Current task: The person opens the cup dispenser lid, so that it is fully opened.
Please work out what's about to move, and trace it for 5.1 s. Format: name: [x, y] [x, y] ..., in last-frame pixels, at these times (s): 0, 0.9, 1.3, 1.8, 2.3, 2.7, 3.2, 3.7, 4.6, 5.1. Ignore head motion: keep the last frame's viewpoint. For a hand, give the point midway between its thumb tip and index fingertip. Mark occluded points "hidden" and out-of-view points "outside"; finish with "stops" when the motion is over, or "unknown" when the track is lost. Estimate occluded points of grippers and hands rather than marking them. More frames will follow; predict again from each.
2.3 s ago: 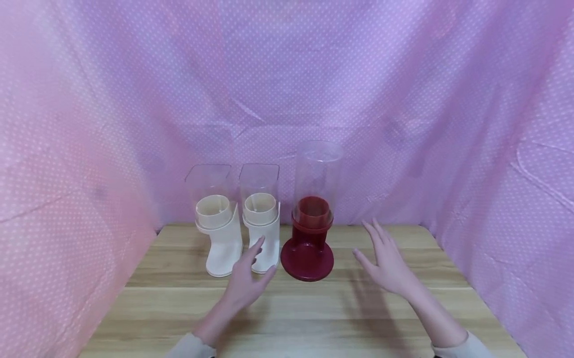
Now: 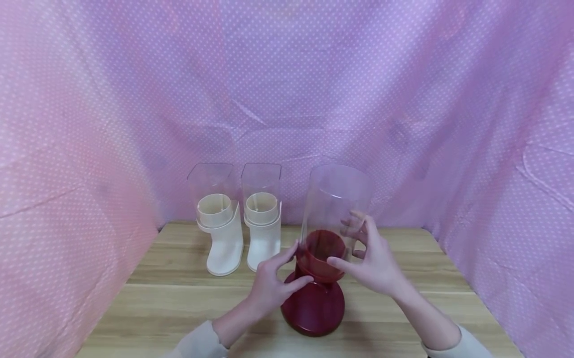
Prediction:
dark red cup dispenser base: [317, 283] [325, 298] [325, 300] [323, 297] [318, 295] [318, 295] [321, 299] [327, 305] [320, 301] [319, 300]
clear cylindrical dispenser lid: [332, 219] [340, 234] [340, 235] [339, 232] [333, 231] [333, 231] [338, 235] [343, 241] [337, 237] [336, 236]
left hand: [304, 261] [314, 273] [315, 279] [313, 272] [309, 272] [307, 268] [314, 277] [318, 275] [312, 278] [316, 281]
right hand: [337, 236] [349, 243] [348, 245] [343, 250] [337, 249] [340, 248] [338, 251] [348, 260] [338, 255] [334, 254]

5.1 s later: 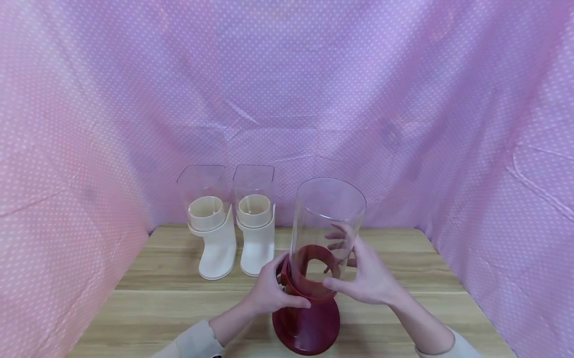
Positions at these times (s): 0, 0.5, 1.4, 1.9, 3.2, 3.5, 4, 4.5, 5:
clear cylindrical dispenser lid: [326, 236] [323, 235] [325, 236] [363, 198] [350, 221] [351, 227] [348, 233] stops
left hand: [306, 281] [304, 281] [307, 283] [306, 281] [309, 283] [309, 285] [307, 284] [305, 280] [302, 266]
right hand: [324, 254] [326, 244] [331, 217] [381, 164] [354, 208] [352, 212] [349, 219] [353, 208] [352, 209]

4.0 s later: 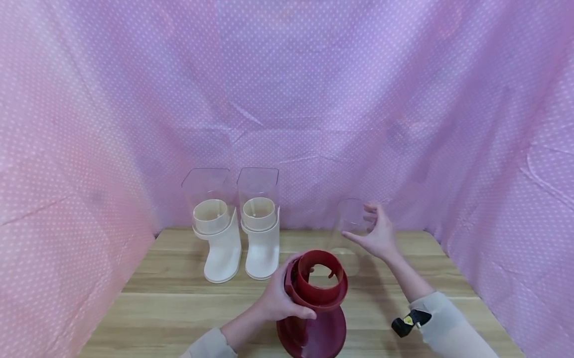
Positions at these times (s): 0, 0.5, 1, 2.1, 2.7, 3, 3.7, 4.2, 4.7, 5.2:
dark red cup dispenser base: [315, 305] [312, 301] [307, 300] [310, 302] [311, 302] [311, 300] [310, 298] [311, 281] [313, 257] [312, 246]
left hand: [310, 286] [308, 282] [305, 267] [318, 274] [318, 272] [318, 269] [318, 265] [319, 248] [317, 225] [315, 216]
right hand: [354, 221] [358, 210] [357, 211] [357, 212] [358, 212] [359, 212] [360, 212] [368, 212] stops

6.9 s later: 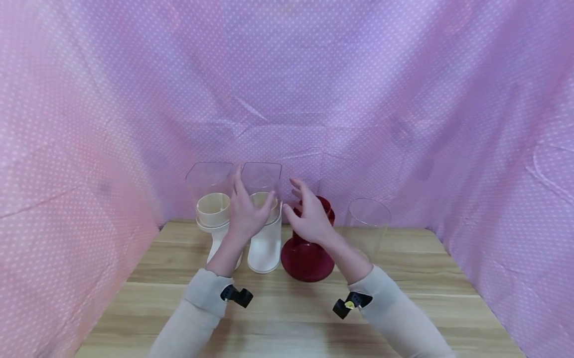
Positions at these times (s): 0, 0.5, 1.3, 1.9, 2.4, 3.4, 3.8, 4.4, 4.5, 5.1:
cream cup dispenser with clear lid: [262, 217] [264, 217] [293, 251] [310, 272] [312, 273] [312, 272] [310, 269] [309, 267] [309, 268] [314, 273]
left hand: [253, 178] [253, 184] [278, 226] [294, 252] [284, 238] [294, 253] [291, 256] [287, 256] [288, 257] [293, 258]
right hand: [285, 192] [275, 196] [315, 229] [333, 253] [338, 250] [335, 256] [330, 249] [329, 250] [328, 249] [338, 251]

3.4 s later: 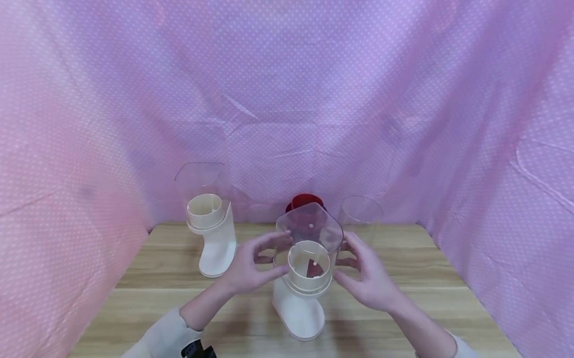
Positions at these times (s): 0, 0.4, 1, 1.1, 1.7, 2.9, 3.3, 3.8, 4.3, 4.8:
left hand: [288, 253] [285, 257] [281, 257] [282, 258] [287, 258] [295, 266] [293, 272] [295, 276] stops
right hand: [330, 254] [324, 248] [323, 249] [322, 248] [332, 250] [326, 253] [330, 224] [291, 212] [281, 229] [283, 240]

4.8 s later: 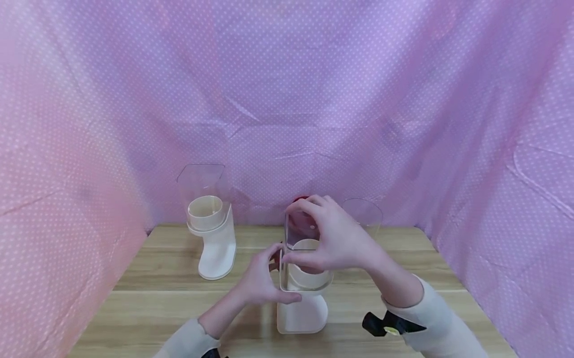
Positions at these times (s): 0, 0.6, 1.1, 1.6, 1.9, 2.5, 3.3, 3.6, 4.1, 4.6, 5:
right hand: [283, 241] [284, 234] [282, 234] [284, 239] [288, 239] [290, 238] [295, 242] [293, 239] [290, 235] [294, 241] [293, 241]

